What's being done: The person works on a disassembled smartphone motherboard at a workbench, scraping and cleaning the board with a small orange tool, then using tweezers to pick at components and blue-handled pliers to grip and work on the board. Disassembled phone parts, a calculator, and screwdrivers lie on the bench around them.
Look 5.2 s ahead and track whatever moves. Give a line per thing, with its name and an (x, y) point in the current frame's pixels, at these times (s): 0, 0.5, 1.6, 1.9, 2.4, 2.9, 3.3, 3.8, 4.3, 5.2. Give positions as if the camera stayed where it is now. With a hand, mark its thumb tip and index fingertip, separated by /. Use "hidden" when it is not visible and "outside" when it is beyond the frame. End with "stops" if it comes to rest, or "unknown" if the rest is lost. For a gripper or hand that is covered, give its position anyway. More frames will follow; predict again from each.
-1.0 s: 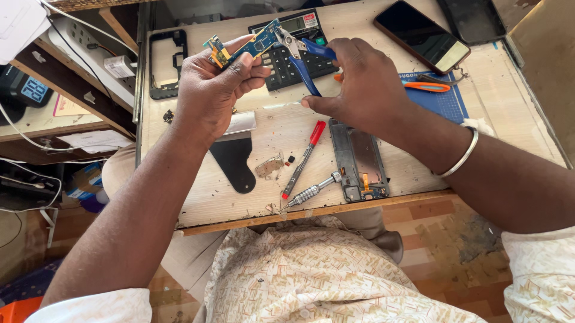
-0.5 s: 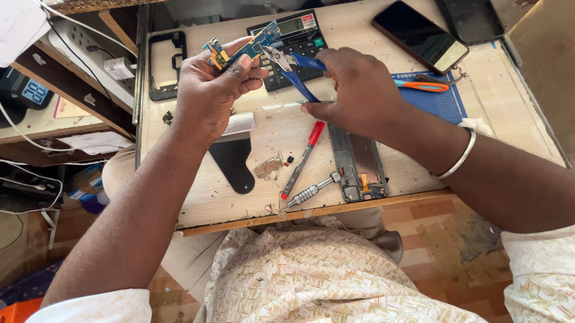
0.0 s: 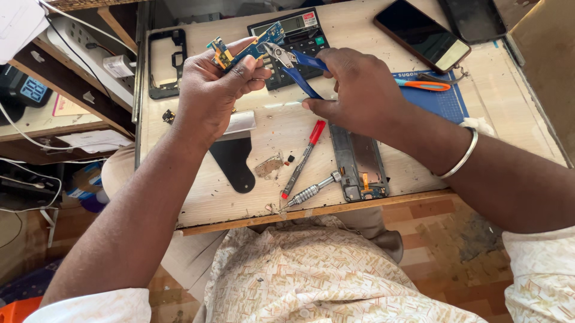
blue smartphone motherboard: (250, 49) (250, 49) (247, 46) (247, 47) (247, 47) (248, 49) (251, 50) (255, 54) (244, 50) (245, 131)
blue-handled pliers: (296, 67) (300, 61) (301, 56) (301, 56) (299, 57) (299, 58) (300, 58) (300, 60) (301, 62) (352, 157)
left hand: (252, 58)/(257, 39) (252, 60)/(256, 40) (250, 58)/(254, 38) (250, 57)/(254, 39) (249, 57)/(255, 38) (251, 60)/(257, 42) (255, 62)/(259, 41) (261, 67)/(263, 43) (249, 59)/(251, 47) (251, 134)/(258, 135)
right hand: (305, 112)/(319, 61) (306, 110)/(324, 66) (307, 105)/(326, 60) (308, 104)/(329, 65) (301, 114)/(325, 64) (296, 117)/(324, 54) (298, 118)/(325, 55) (300, 118)/(320, 64) (306, 109)/(324, 74) (357, 186)/(372, 119)

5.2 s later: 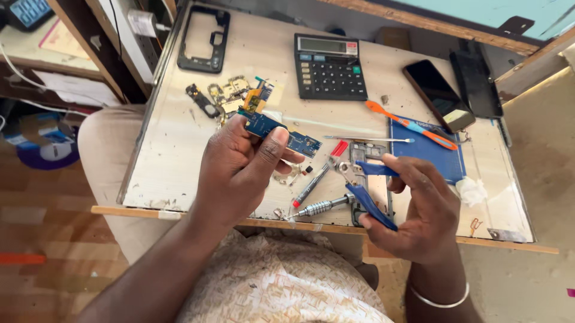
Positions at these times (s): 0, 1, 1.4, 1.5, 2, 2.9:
blue smartphone motherboard: (272, 128) (253, 135) (256, 136) (256, 136) (257, 135) (254, 141)
blue-handled pliers: (364, 182) (332, 187) (326, 184) stops
left hand: (279, 132)/(282, 136) (260, 142)/(256, 129) (261, 144)/(258, 129) (261, 145)/(258, 131) (261, 142)/(257, 131) (260, 147)/(253, 129)
right hand: (362, 211)/(392, 152) (342, 220)/(356, 164) (332, 216)/(348, 163) (331, 216)/(347, 163) (330, 213)/(343, 159) (328, 214)/(344, 162)

